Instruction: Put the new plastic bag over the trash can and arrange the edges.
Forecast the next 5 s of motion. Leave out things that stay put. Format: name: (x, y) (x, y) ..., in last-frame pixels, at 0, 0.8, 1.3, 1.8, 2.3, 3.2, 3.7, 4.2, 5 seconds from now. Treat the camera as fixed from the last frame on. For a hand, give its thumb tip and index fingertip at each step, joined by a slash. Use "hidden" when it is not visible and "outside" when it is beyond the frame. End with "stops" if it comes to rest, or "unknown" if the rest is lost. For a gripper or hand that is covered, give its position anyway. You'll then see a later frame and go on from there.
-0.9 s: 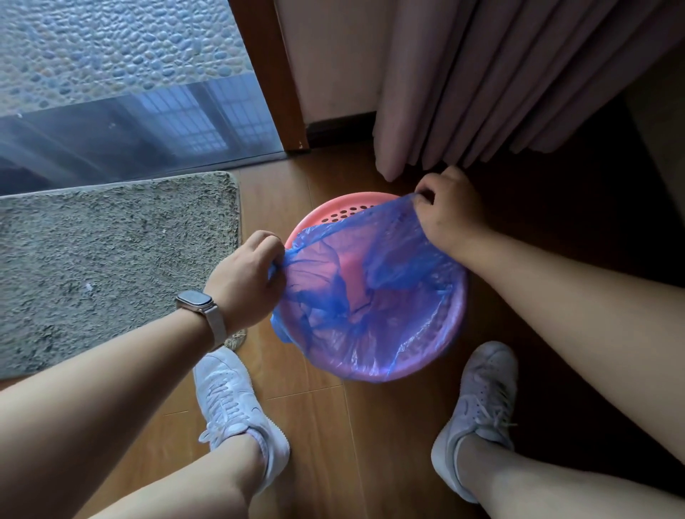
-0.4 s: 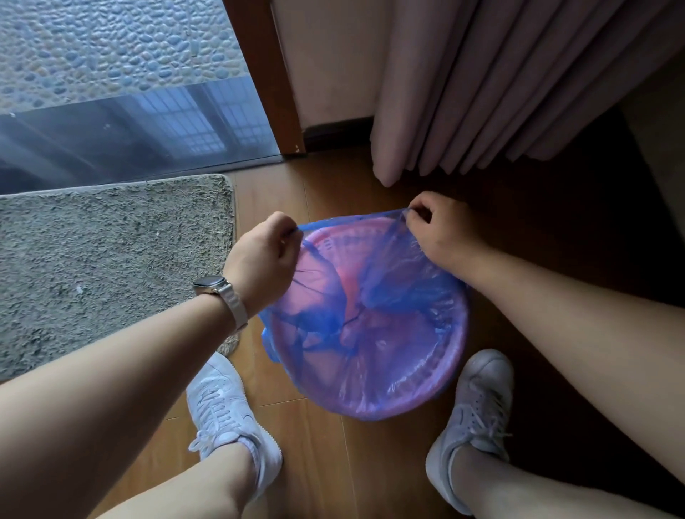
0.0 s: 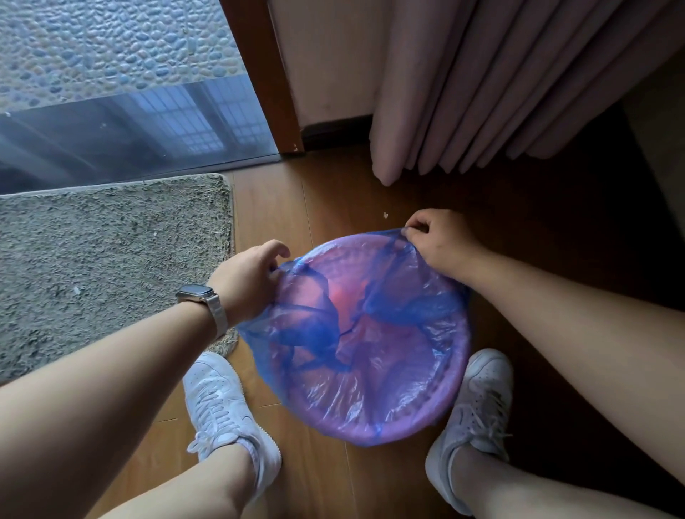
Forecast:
blue plastic trash bag: (360, 334) (361, 347) (361, 346) (358, 283) (350, 268) (362, 224) (362, 226) (361, 222) (372, 226)
pink perforated trash can: (367, 337) (365, 347) (363, 345) (361, 281) (351, 265) (363, 223) (363, 224) (363, 221) (373, 225)
left hand: (286, 266)/(287, 255) (323, 266)/(297, 276) (290, 318)/(266, 316) (285, 248)/(275, 245) (275, 265)/(246, 241) (313, 260)/(300, 259) (322, 303)/(317, 284) (337, 300)/(331, 294) (334, 311)/(351, 280)
right hand: (406, 228)/(406, 233) (395, 263)/(415, 264) (425, 291)/(445, 278) (427, 247)/(444, 248) (434, 242)/(457, 240) (426, 252)/(425, 249) (411, 302)/(413, 284) (393, 296)/(399, 293) (437, 306)/(433, 294)

